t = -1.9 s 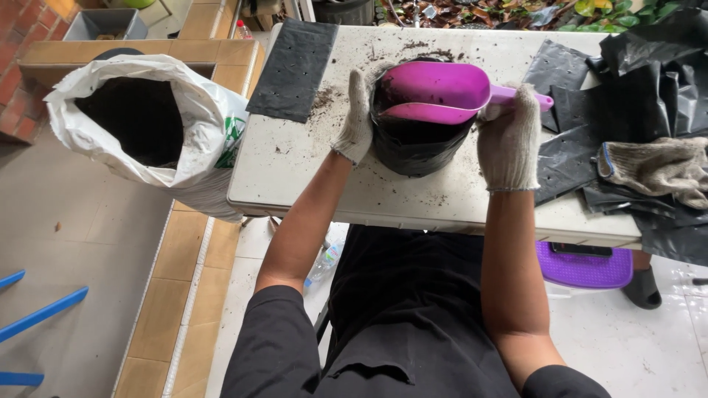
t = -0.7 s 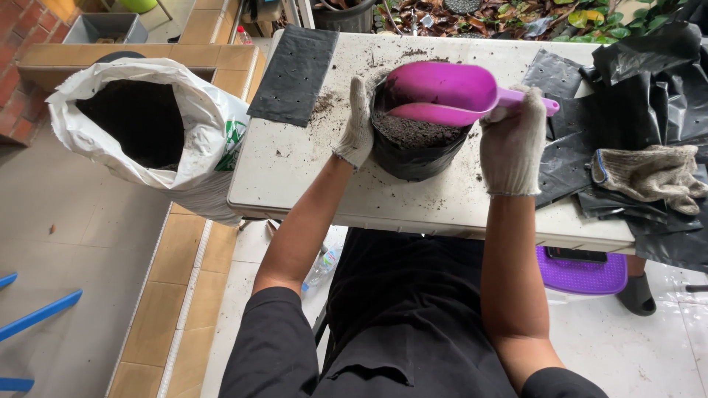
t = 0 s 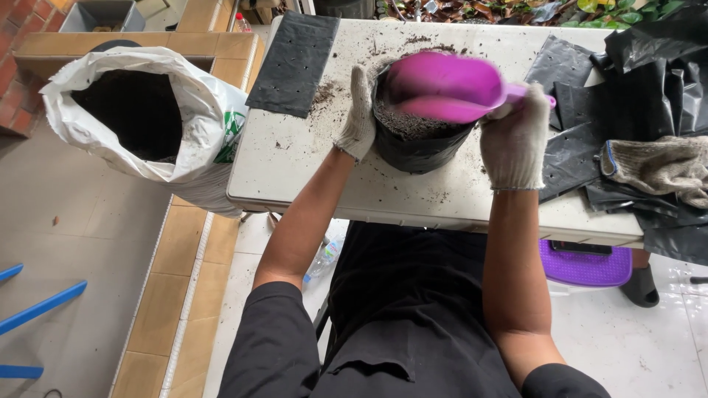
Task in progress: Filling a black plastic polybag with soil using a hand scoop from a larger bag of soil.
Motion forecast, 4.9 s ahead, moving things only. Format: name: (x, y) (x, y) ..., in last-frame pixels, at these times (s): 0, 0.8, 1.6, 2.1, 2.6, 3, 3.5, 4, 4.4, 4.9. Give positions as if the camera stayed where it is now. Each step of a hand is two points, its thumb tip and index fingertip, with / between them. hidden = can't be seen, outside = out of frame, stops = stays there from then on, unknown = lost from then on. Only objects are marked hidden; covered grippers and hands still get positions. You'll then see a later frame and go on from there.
purple plastic hand scoop: (457, 87) (459, 76) (479, 77) (469, 73) (474, 77) (470, 82) (467, 82) (464, 82) (474, 74) (519, 66)
black polybag with soil: (423, 124) (423, 121) (432, 116) (431, 113) (428, 112) (428, 114) (429, 112) (430, 112) (430, 112) (432, 107)
left hand: (359, 85)/(356, 68) (355, 80)/(358, 65) (364, 72)/(394, 71) (373, 84)/(383, 61) (370, 87)/(367, 70) (377, 74)/(369, 66) (381, 73)/(372, 65) (380, 77)/(370, 67) (379, 79)/(366, 66) (381, 85)/(365, 64)
right hand: (498, 106)/(499, 103) (529, 93)/(513, 111) (525, 109)/(531, 124) (539, 103)/(523, 112) (542, 95)/(528, 99) (528, 100)/(528, 112) (528, 101)/(528, 114) (533, 96)/(527, 102) (547, 90)/(534, 98) (603, 96)/(575, 96)

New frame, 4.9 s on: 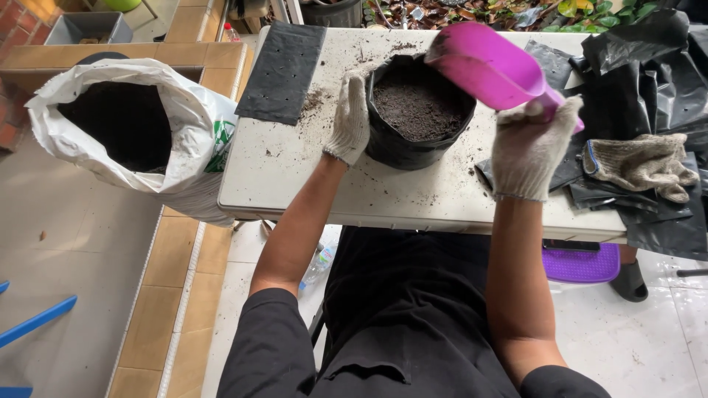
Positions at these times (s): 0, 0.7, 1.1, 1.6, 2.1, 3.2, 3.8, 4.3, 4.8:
purple plastic hand scoop: (496, 71) (512, 64) (452, 86) (446, 63) (450, 82) (448, 64) (444, 78) (441, 75) (441, 51)
left hand: (365, 93)/(349, 72) (367, 77)/(358, 97) (356, 81)/(365, 62) (362, 71)/(369, 65) (344, 81)/(369, 69) (351, 77)/(364, 60) (372, 85)/(356, 76) (373, 86)/(354, 72) (348, 88)/(352, 90)
right hand: (575, 97)/(549, 98) (567, 104)/(554, 106) (515, 104)/(508, 116) (501, 82)/(489, 100) (494, 96)/(492, 106) (511, 87)/(499, 98) (498, 92)/(502, 101) (501, 88)/(499, 95) (521, 69)/(507, 84)

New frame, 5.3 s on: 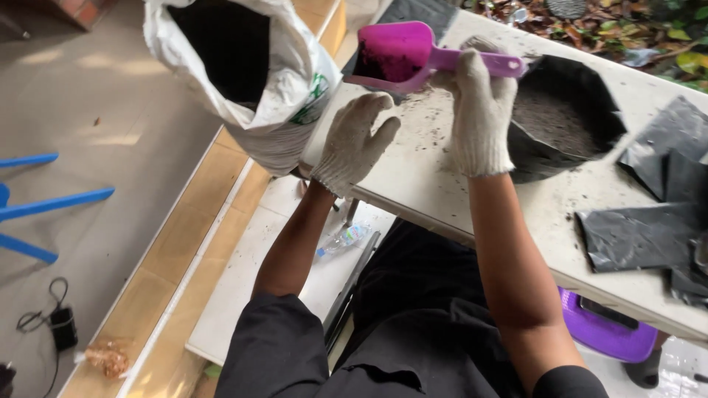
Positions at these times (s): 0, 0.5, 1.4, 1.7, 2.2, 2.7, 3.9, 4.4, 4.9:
purple plastic hand scoop: (407, 57) (252, 33) (230, 51) (225, 56) (228, 60) (236, 64) (247, 45) (245, 49) (246, 36)
left hand: (395, 123)/(391, 107) (254, 109)/(247, 107) (244, 118)/(233, 112) (243, 118)/(232, 110) (243, 122)/(234, 113) (241, 116)/(231, 110) (242, 114)/(232, 108) (243, 115)/(234, 111) (246, 117)/(237, 110)
right hand: (465, 56)/(458, 53) (270, 27)/(275, 27) (243, 27)/(245, 39) (244, 40)/(232, 50) (268, 45)/(270, 49) (260, 73)/(275, 79) (263, 61)/(282, 69) (266, 64)/(282, 71) (265, 56)/(282, 66)

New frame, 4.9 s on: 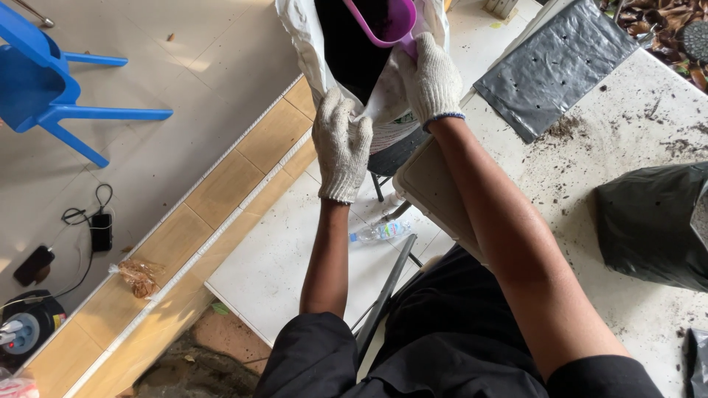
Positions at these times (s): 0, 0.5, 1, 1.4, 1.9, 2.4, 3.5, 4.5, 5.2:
purple plastic hand scoop: (387, 19) (469, 9) outside outside outside outside outside outside outside
black polybag with soil: (658, 224) (658, 224) (658, 224) (662, 215) (664, 214) (630, 200) (639, 205) (632, 201) (627, 196)
left hand: (363, 118)/(354, 106) (458, 156)/(431, 124) (692, 249)/(677, 215) outside/(703, 205) outside (634, 159)/(673, 132) (705, 155)/(679, 125) (679, 148)/(670, 122) (650, 149)/(650, 117)
right hand: (400, 47)/(413, 63) (489, 65)/(507, 77) outside outside outside outside outside outside outside

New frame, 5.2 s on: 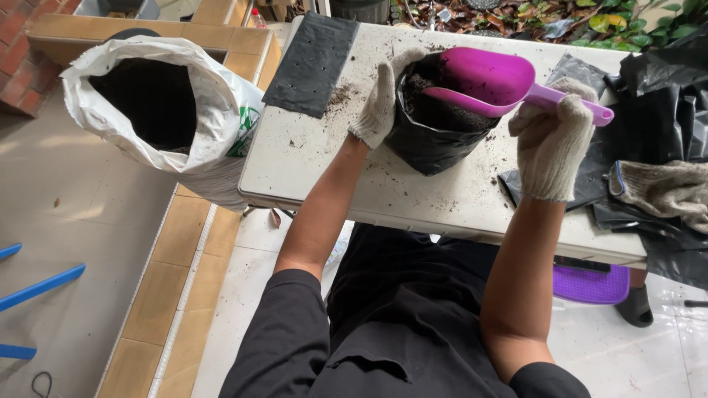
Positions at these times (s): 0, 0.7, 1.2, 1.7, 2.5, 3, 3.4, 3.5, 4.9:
purple plastic hand scoop: (496, 83) (501, 80) (511, 84) (504, 86) (481, 83) (490, 79) (481, 79) (474, 85) (479, 82)
left hand: (389, 79)/(385, 61) (385, 63)/(412, 50) (385, 65)/(422, 53) (393, 70)/(413, 78) (380, 91)/(403, 84) (381, 74)/(406, 60) (383, 66)/(408, 51) (385, 64)/(411, 48) (386, 62)/(417, 47)
right hand: (559, 106)/(543, 109) (564, 103)/(539, 100) (573, 108)/(569, 108) (571, 106)/(566, 97) (536, 113)/(534, 117) (538, 107)/(531, 110) (536, 109)/(537, 112) (536, 111)/(526, 108) (532, 102)/(521, 107)

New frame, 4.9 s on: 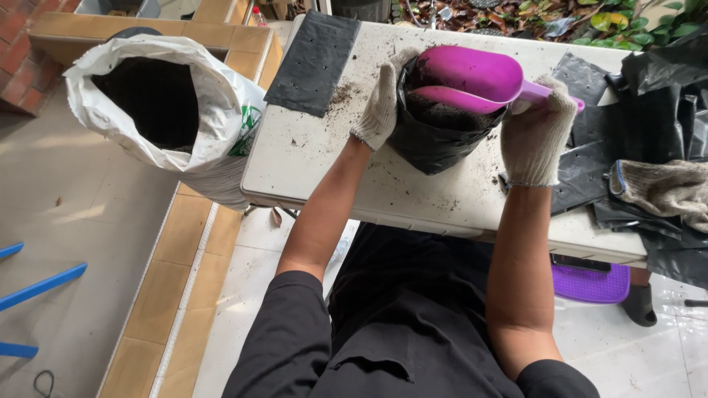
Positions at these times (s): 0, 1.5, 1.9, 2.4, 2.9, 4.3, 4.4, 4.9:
left hand: (386, 61)/(418, 45) (384, 63)/(416, 47) (381, 65)/(415, 50) (382, 63)/(415, 48) (382, 66)/(411, 50) (408, 72)/(395, 81) (407, 69)/(388, 80) (403, 59)/(389, 75)
right hand: (533, 101)/(522, 107) (523, 112)/(508, 121) (520, 109)/(522, 109) (517, 111)/(514, 122) (518, 111)/(514, 118) (521, 109)/(523, 111) (531, 102)/(530, 110) (530, 104)/(530, 113)

